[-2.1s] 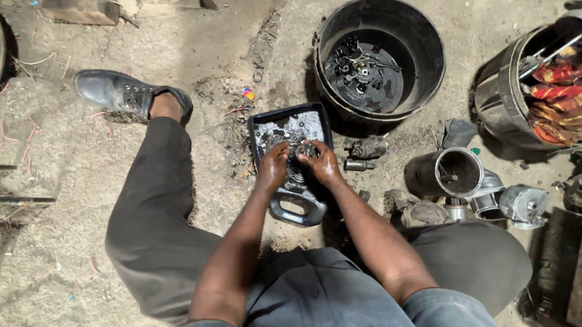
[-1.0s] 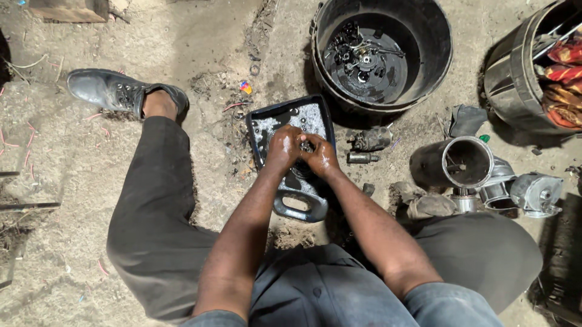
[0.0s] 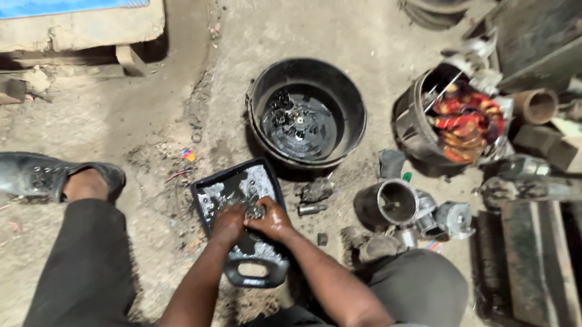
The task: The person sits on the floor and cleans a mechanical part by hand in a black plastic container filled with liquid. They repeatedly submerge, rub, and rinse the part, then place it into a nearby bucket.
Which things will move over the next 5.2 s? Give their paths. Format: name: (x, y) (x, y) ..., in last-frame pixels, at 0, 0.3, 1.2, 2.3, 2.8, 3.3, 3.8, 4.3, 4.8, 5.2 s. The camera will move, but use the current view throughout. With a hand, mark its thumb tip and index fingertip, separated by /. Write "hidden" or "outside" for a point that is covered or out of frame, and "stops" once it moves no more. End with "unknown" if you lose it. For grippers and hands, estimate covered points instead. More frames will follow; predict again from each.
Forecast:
metal pinion gear assembly: (255, 215) (262, 215) (264, 230) (259, 223) (263, 220) (263, 220) (265, 227) stops
small grey wet rag: hidden hidden hidden (265, 194) (257, 202) (251, 208) (257, 203) (263, 198) (241, 207) hidden
left hand: (244, 222)/(247, 205) (237, 217)/(240, 201) (237, 214)/(236, 206) (271, 204)/(266, 196) (271, 208)/(268, 206) (253, 200)/(253, 201) (245, 221)/(242, 208) (271, 210)/(263, 195) (244, 211)/(240, 197) (263, 215)/(262, 205)
right hand: (247, 223)/(260, 206) (253, 216)/(259, 201) (258, 219)/(264, 210) (250, 223)/(253, 209) (252, 221)/(255, 211) (253, 225)/(259, 212) (256, 228)/(259, 213) (257, 225)/(266, 207) (256, 232)/(266, 210) (258, 218)/(263, 211)

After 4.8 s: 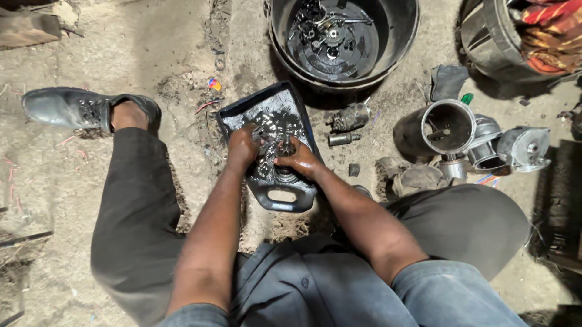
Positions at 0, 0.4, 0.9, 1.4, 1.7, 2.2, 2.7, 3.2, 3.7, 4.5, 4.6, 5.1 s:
metal pinion gear assembly: (285, 156) (284, 154) (280, 149) (282, 147) (282, 146) (285, 153) (281, 148) (291, 152) (281, 151) (284, 151) (284, 152) (280, 141)
small grey wet rag: (258, 136) hidden hidden hidden hidden hidden hidden hidden (267, 139) (275, 145) stops
left hand: (261, 140)/(257, 126) (278, 143)/(277, 133) (274, 138)/(272, 137) (273, 136)/(273, 134) (273, 135)/(273, 133) (261, 162)/(271, 136) (265, 151)/(262, 135) (278, 139)/(281, 126) (260, 138)/(268, 128) (277, 154)/(280, 147) (271, 152)/(273, 146) (269, 167)/(268, 164)
right hand: (275, 161)/(285, 139) (275, 147)/(281, 140) (270, 156)/(279, 136) (273, 157)/(283, 136) (274, 158)/(279, 138) (278, 140)/(289, 129) (274, 166)/(292, 132) (282, 166)/(295, 135) (282, 169)/(286, 137) (283, 171)/(291, 142) (287, 172)/(291, 144) (293, 164)/(296, 137)

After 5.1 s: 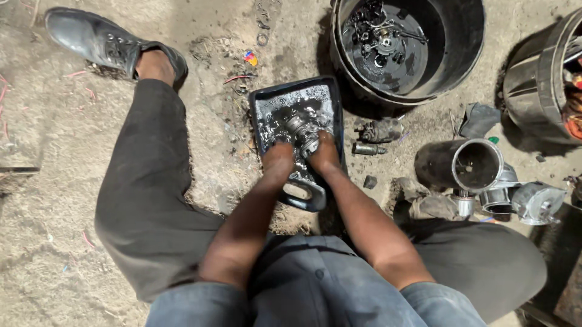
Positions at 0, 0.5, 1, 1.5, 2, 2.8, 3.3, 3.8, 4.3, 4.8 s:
metal pinion gear assembly: (303, 133) (311, 139) (300, 138) (304, 134) (313, 138) (298, 128) (298, 135) (307, 144) (307, 135) (307, 128)
small grey wet rag: (299, 137) (300, 138) (301, 138) (290, 145) (312, 128) (311, 153) (307, 145) (295, 120) (304, 150) (304, 140)
left hand: (286, 155)/(285, 151) (306, 139)/(306, 132) (304, 153)/(307, 145) (297, 162)/(292, 159) (311, 137)/(308, 136) (301, 167)/(308, 138) (299, 157)/(299, 151) (285, 132)/(287, 117) (301, 151)/(295, 162) (296, 167)/(295, 163)
right hand: (310, 158)/(320, 133) (305, 156)/(329, 133) (312, 153)/(320, 134) (305, 162)/(325, 134) (306, 159)/(323, 132) (320, 156)/(322, 132) (302, 163)/(319, 139) (310, 144)/(326, 138) (328, 136)/(329, 141) (331, 132)/(320, 142)

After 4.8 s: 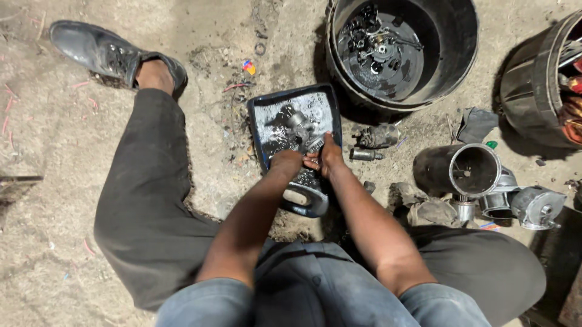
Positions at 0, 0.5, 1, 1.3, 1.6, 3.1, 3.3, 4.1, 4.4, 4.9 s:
small grey wet rag: (301, 142) (300, 131) (295, 140) (301, 138) (306, 138) (284, 140) (286, 139) (307, 138) (314, 137) (315, 139)
left hand: (294, 169)/(293, 165) (307, 148)/(313, 127) (286, 159)/(284, 154) (294, 161)/(291, 157) (300, 147)/(302, 135) (283, 140)/(279, 136) (286, 140)/(282, 143) (311, 135)/(308, 133) (315, 147)/(315, 129) (293, 162)/(292, 161)
right hand: (328, 134)/(318, 144) (306, 151)/(322, 128) (312, 141)/(324, 130) (302, 148)/(325, 128) (303, 152)/(319, 127) (300, 155)/(321, 129) (299, 153)/(321, 127) (300, 150)/(320, 126) (306, 150)/(322, 123) (300, 154)/(320, 132)

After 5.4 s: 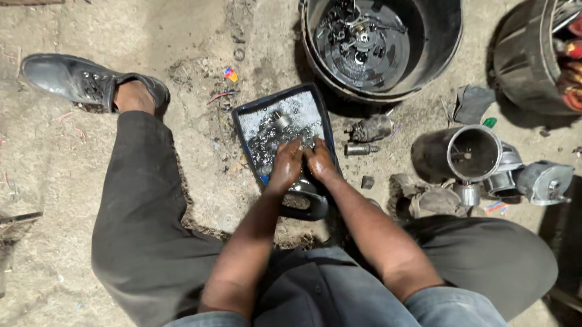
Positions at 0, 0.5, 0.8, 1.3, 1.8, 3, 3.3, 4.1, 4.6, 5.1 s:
metal pinion gear assembly: (293, 133) (292, 140) (290, 142) (283, 140) (287, 147) (303, 137) (301, 142) (290, 137) (302, 157) (296, 146)
small grey wet rag: (306, 144) (298, 151) (301, 155) (285, 144) (289, 160) (301, 147) (288, 153) (305, 144) hidden hidden
left hand: (300, 149)/(300, 138) (295, 145)/(297, 159) (300, 151)/(299, 151) (314, 142)/(307, 134) (299, 163)/(294, 164) (296, 146)/(297, 145) (287, 155)/(290, 151) (298, 153)/(302, 145) (294, 167)/(292, 167) (285, 166)/(277, 159)
right hand: (305, 146)/(316, 135) (304, 147)/(314, 137) (303, 149)/(314, 139) (306, 142)/(304, 143) (309, 140)/(312, 137) (325, 136)/(300, 148) (325, 137)/(303, 155) (312, 146)/(309, 150) (323, 139)/(303, 156) (316, 146)/(309, 146)

